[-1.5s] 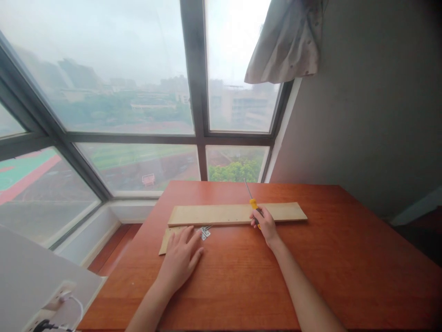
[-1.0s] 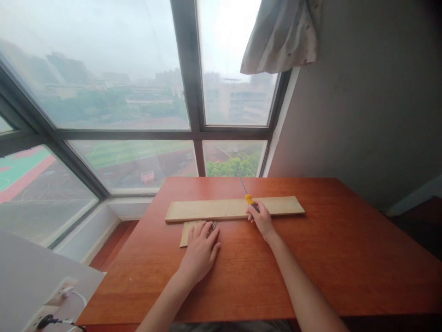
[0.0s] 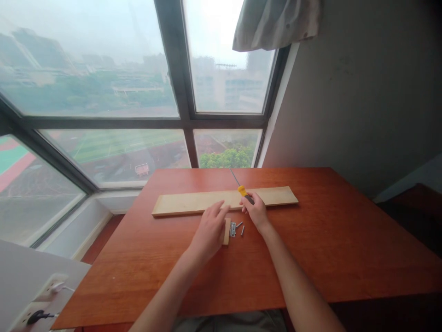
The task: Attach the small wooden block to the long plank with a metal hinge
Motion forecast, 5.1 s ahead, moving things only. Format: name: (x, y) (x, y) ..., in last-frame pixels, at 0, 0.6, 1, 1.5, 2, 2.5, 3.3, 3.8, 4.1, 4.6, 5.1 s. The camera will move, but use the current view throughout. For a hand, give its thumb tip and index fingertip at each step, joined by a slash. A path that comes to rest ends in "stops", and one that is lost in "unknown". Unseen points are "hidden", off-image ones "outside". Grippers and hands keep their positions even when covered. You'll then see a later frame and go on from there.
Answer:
long wooden plank: (226, 200) (227, 205) (227, 213) (227, 211) stops
metal hinge: (233, 229) (233, 229) (233, 229) (233, 229) (233, 229) (233, 229) (234, 230) (235, 230) (234, 229) (224, 231) (219, 224)
left hand: (222, 222)/(232, 209) (209, 205)/(212, 197) (207, 214)/(210, 204) (207, 213)/(210, 202) (217, 222)/(220, 215) (220, 241)/(220, 231) (233, 237)/(231, 231) (235, 240)/(231, 231) (234, 237)/(232, 228) (223, 240)/(222, 230) (219, 232)/(217, 223)

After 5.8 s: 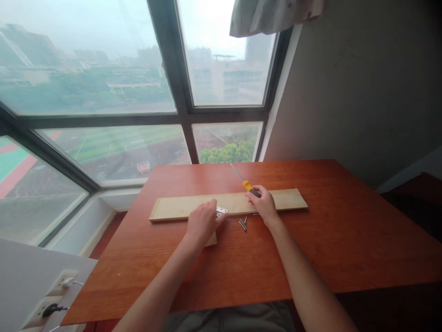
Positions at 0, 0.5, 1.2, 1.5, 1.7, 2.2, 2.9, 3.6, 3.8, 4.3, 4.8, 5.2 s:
silver screw: (243, 224) (243, 224) (243, 224) (243, 224) (243, 224) (243, 224) (243, 224) (243, 224) (243, 224) (242, 227) (241, 230) (240, 232)
silver screw: (242, 225) (242, 225) (242, 225) (242, 225) hidden hidden hidden (230, 231) (231, 230) hidden hidden hidden
left hand: (223, 213)/(215, 213) (220, 215)/(218, 215) (223, 215)/(221, 216) (229, 221)/(227, 214) (239, 229)/(240, 228) (245, 234)/(245, 234) (234, 233)/(235, 237) (221, 234)/(227, 235) (223, 235)/(227, 237) (238, 231)/(241, 233) (238, 235)/(241, 234) (234, 233)/(235, 234)

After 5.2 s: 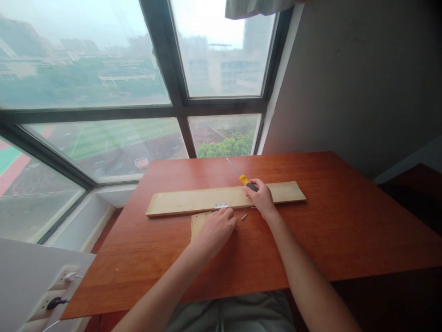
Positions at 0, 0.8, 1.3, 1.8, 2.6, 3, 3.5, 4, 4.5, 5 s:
silver screw: (236, 226) hidden hidden hidden (220, 198) (224, 195) (226, 201) stops
left hand: (231, 226)/(232, 227) (216, 204)/(219, 207) (214, 199)/(217, 200) (216, 201)/(220, 204) (219, 197)/(222, 200) (221, 194)/(225, 197) (221, 201)/(225, 203) (225, 204)/(228, 203) (208, 194)/(210, 193) (209, 203)/(214, 200)
right hand: (244, 187)/(247, 183) (244, 187)/(247, 183) (244, 187)/(247, 184) (244, 187)/(247, 184) (244, 187)/(247, 184) (244, 187)/(247, 184) (244, 188)/(247, 184) (244, 188)/(247, 184) (244, 187)/(247, 183) (252, 176)/(251, 171)

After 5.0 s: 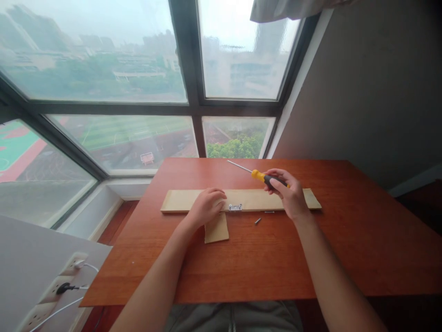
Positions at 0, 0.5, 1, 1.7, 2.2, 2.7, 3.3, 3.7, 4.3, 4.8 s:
yellow and black screwdriver: (258, 174) (260, 181) (242, 185) (247, 186) (252, 187) (248, 192) (245, 185) stops
left hand: (223, 203)/(228, 202) (224, 220)/(225, 199) (225, 212)/(224, 200) (225, 212)/(225, 200) (225, 212)/(225, 200) (225, 212)/(224, 200) (225, 212)/(225, 200) (225, 212)/(225, 199) (224, 212)/(224, 200) (221, 206)/(219, 191)
right hand: (271, 180)/(269, 174) (268, 165)/(269, 157) (243, 171)/(244, 164) (248, 174)/(248, 166) (254, 174)/(254, 167) (253, 188)/(243, 174) (245, 174)/(243, 165) (248, 174)/(240, 169) (247, 170)/(245, 164) (247, 171)/(246, 168)

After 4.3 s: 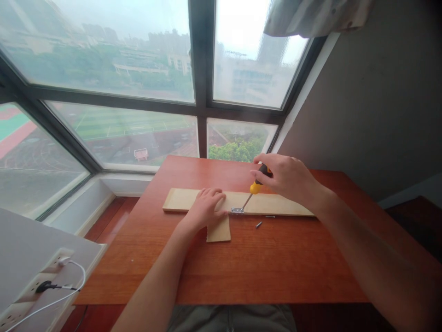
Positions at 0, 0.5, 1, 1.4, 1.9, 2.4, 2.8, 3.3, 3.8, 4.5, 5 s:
left hand: (226, 213)/(227, 201) (224, 207)/(222, 192) stops
right hand: (256, 172)/(254, 166) (256, 173)/(254, 170) (258, 174)/(254, 169) (255, 174)/(251, 167) (257, 172)/(251, 161) (257, 173)/(250, 163) (254, 173)/(251, 157) (255, 173)/(252, 159) (254, 183)/(245, 163) (251, 179)/(248, 164) (252, 179)/(247, 167)

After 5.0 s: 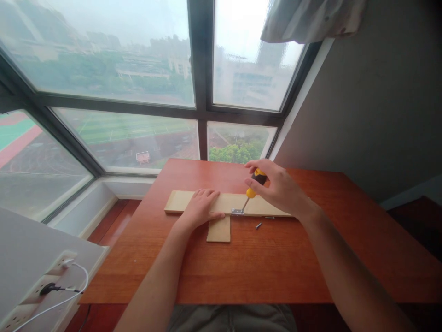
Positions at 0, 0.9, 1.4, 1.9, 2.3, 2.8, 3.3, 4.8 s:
right hand: (250, 181)/(246, 169) (254, 176)/(250, 166) (250, 175)/(250, 164) (254, 174)/(248, 160) (253, 176)/(248, 163) (252, 173)/(252, 163) (254, 176)/(249, 164) (250, 176)/(250, 170)

